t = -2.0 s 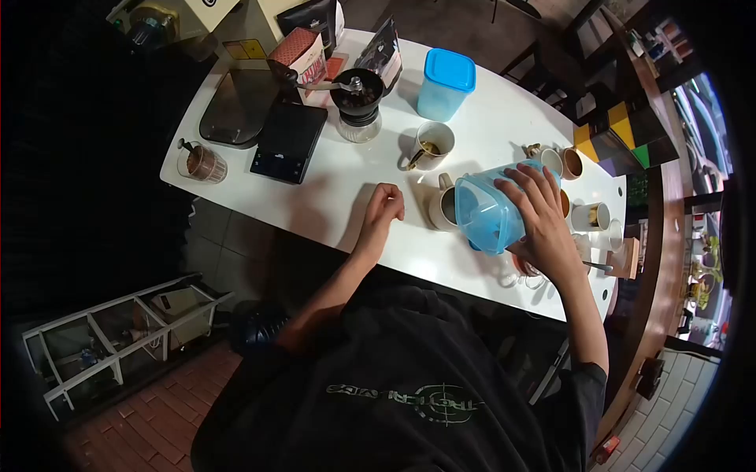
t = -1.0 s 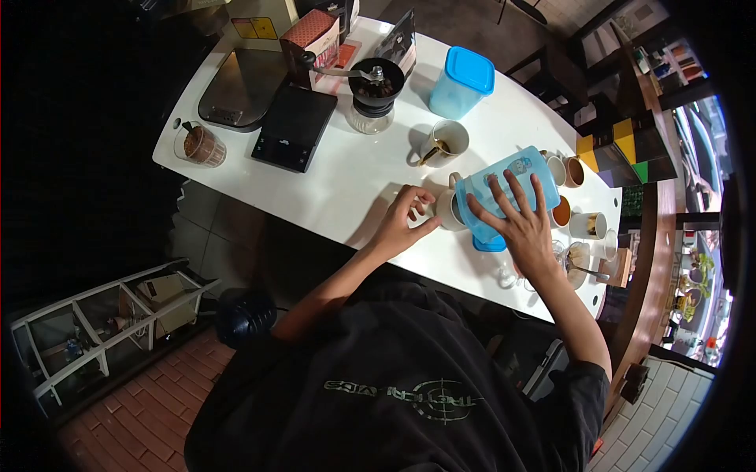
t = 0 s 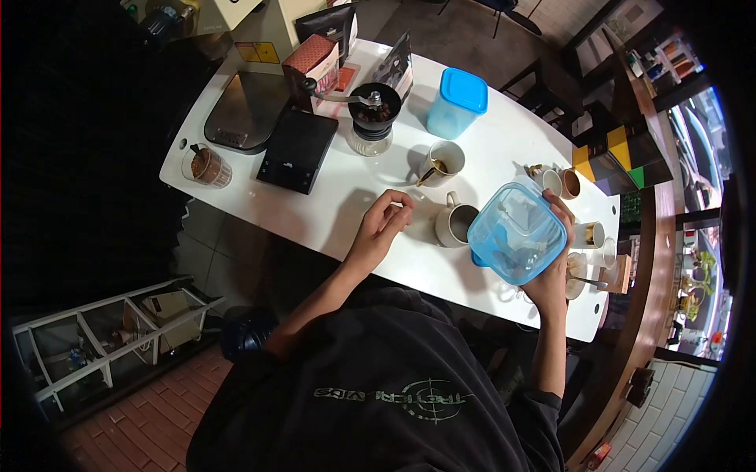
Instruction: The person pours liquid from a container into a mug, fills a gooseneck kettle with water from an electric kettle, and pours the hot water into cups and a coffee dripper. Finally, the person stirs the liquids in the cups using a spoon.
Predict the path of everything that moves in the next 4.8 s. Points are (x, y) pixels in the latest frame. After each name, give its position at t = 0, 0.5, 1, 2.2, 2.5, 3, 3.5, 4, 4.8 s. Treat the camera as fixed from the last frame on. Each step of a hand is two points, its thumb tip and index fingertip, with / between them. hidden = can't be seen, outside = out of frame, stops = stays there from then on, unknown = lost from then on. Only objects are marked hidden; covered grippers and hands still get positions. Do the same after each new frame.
translucent blue container, nearly empty: (520, 232) (503, 210) (500, 211) (426, 279) (418, 281) (419, 261) (456, 255) (454, 248) (465, 284)
left hand: (408, 210)/(414, 209) (412, 212)/(416, 213) (408, 211)/(412, 214) (389, 201)/(407, 212) (378, 217)/(399, 214) (369, 209)/(400, 213) (449, 275)/(442, 212) (455, 260)/(445, 207) (469, 282)/(476, 238)
right hand: (498, 252)/(555, 204) (510, 239)/(472, 228) (503, 233)/(465, 236) (427, 324)/(440, 246) (421, 315)/(443, 237) (424, 303)/(453, 223) (518, 310)/(498, 208) (487, 233)/(465, 216) (497, 310)/(489, 306)

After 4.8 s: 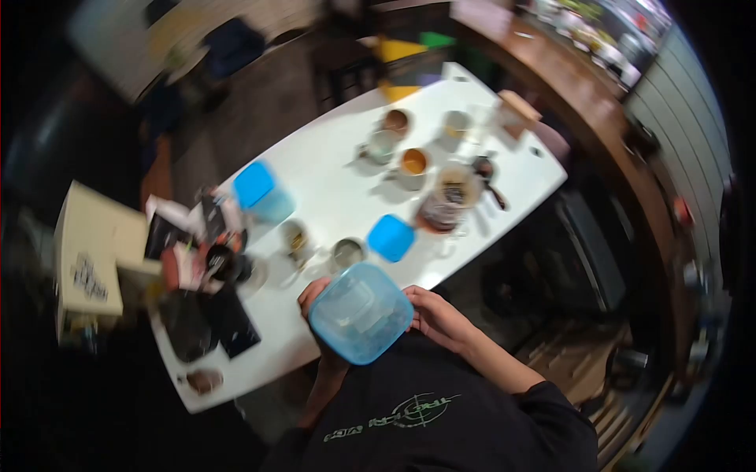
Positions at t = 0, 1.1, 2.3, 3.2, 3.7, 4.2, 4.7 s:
translucent blue container, nearly empty: (360, 313) (622, 253) (608, 261) (656, 258) stops
left hand: (367, 305)/(328, 284) (624, 282)/(615, 232) (610, 292)/(598, 238) (659, 282)/(649, 242) stops
right hand: (413, 294)/(403, 299) (689, 278)/(679, 283) (697, 295)/(693, 291) (712, 270)/(713, 270) stops

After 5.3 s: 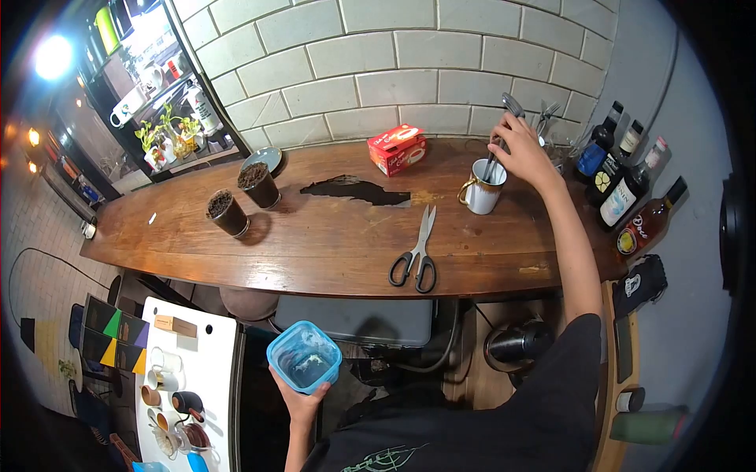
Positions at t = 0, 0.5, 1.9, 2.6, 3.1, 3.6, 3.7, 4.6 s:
translucent blue container, nearly empty: (305, 358) (303, 360) (294, 380) hidden hidden outside outside outside
blue square lid: (197, 461) (197, 461) (197, 461) (197, 461) (197, 461) (200, 467) (202, 470) outside
left hand: (332, 382)/(283, 351) (330, 384)/(284, 352) (303, 391)/(255, 363) unknown
right hand: (493, 148)/(498, 141) (497, 146)/(499, 138) (441, 136)/(438, 119) (201, 450)/(202, 442) outside/(186, 471) outside/(188, 466) outside/(189, 468) outside

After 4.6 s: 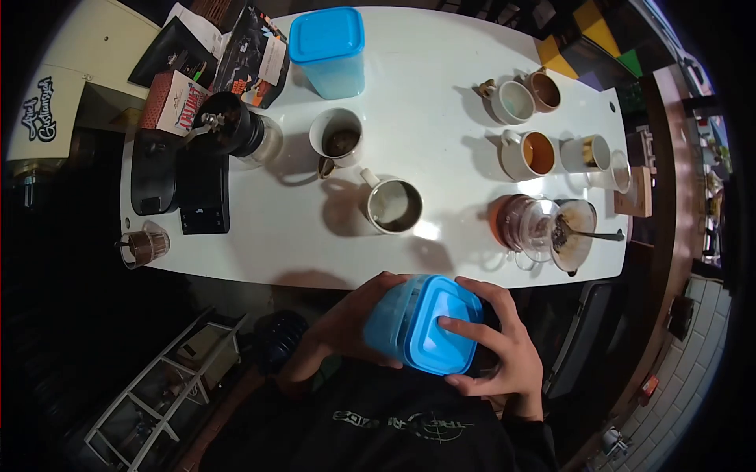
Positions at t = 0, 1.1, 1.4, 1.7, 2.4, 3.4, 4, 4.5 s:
translucent blue container, nearly empty: (408, 322) (576, 397) (578, 405) (599, 411) (675, 369) (675, 353) stops
blue square lid: (444, 326) (605, 389) (604, 398) (620, 410) (685, 374) (685, 363) stops
left hand: (398, 367)/(411, 281) (589, 418)/(612, 367) (600, 418)/(610, 380) (610, 429)/(626, 390) (615, 396)/(608, 395) (611, 390)/(609, 388) (575, 403)/(567, 402) (339, 399)/(354, 398)
right hand: (452, 378)/(442, 325) (607, 410)/(613, 387) (604, 412)/(612, 394) (610, 433)/(627, 411) (680, 375)/(686, 377) (690, 384)/(693, 384) (625, 439)/(633, 438) (449, 447)/(462, 439)

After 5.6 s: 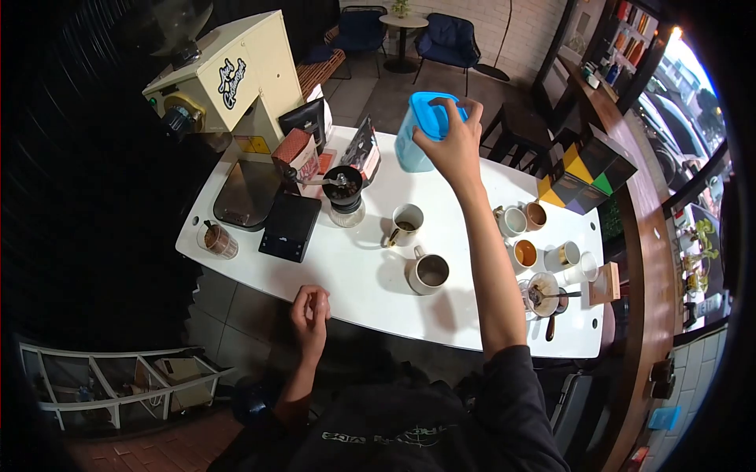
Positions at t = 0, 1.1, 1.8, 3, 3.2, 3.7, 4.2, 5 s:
translucent blue container with white powder: (423, 138) (472, 407) (403, 341) (344, 277) (337, 279) (333, 272) (334, 268) (350, 268)
blue square lid: (437, 114) (528, 404) (454, 326) (455, 310) stops
white mug with gold handle and pale green inside: (512, 222) (512, 222) (512, 222) (512, 222) (512, 222) (512, 222) (510, 220) (484, 217)
left hand: (324, 296)/(326, 297) (477, 447)/(490, 393) (412, 355)/(401, 310) (356, 300)/(332, 257) (345, 305)/(321, 265) (343, 300)/(315, 256) (345, 292)/(317, 247) (359, 270)/(322, 223)
right hand: (422, 132)/(437, 103) (550, 434)/(537, 403) (442, 339)/(459, 319) (484, 219)/(504, 207) (512, 207)/(534, 204) (524, 203)/(551, 208) (500, 212)/(531, 207) (471, 224)/(499, 208)

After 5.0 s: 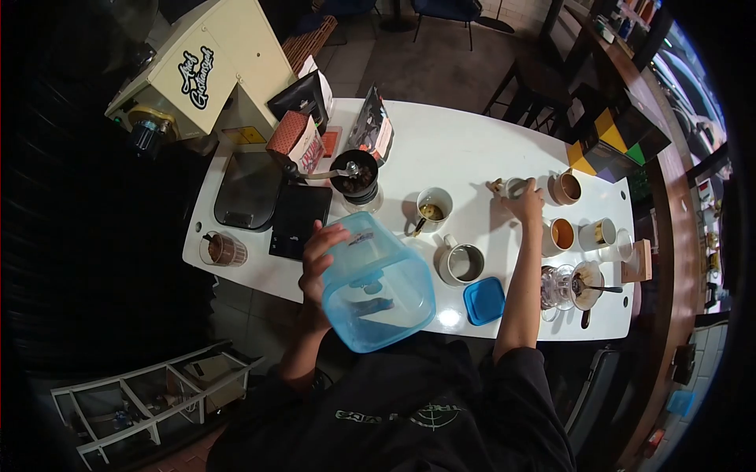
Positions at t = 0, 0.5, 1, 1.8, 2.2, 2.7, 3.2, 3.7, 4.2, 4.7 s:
translucent blue container with white powder: (374, 281) (371, 295) (373, 282) (446, 257) (440, 265) (438, 258) (445, 268) (443, 259) (421, 267) (357, 254)
white mug with gold handle and pale green inside: (516, 192) (505, 193) (508, 192) (486, 299) (484, 310) (482, 308) (487, 314) (483, 313) (474, 302) (469, 300)
left hand: (387, 292)/(335, 250) (387, 307)/(321, 273) (400, 297)/(331, 241) (431, 262)/(450, 265) (413, 259)/(451, 286) (403, 257)/(469, 284) (413, 261)/(478, 293) (411, 259)/(477, 288) (406, 284)/(413, 231) (376, 286)/(334, 226)
right hand: (503, 201)/(531, 181) (488, 199)/(518, 187) (491, 200)/(522, 180) (463, 311)/(496, 246) (460, 323)/(492, 256) (458, 325)/(493, 256) (460, 326)/(494, 255) (461, 332)/(492, 261) (459, 337)/(488, 266) (457, 332)/(486, 266)

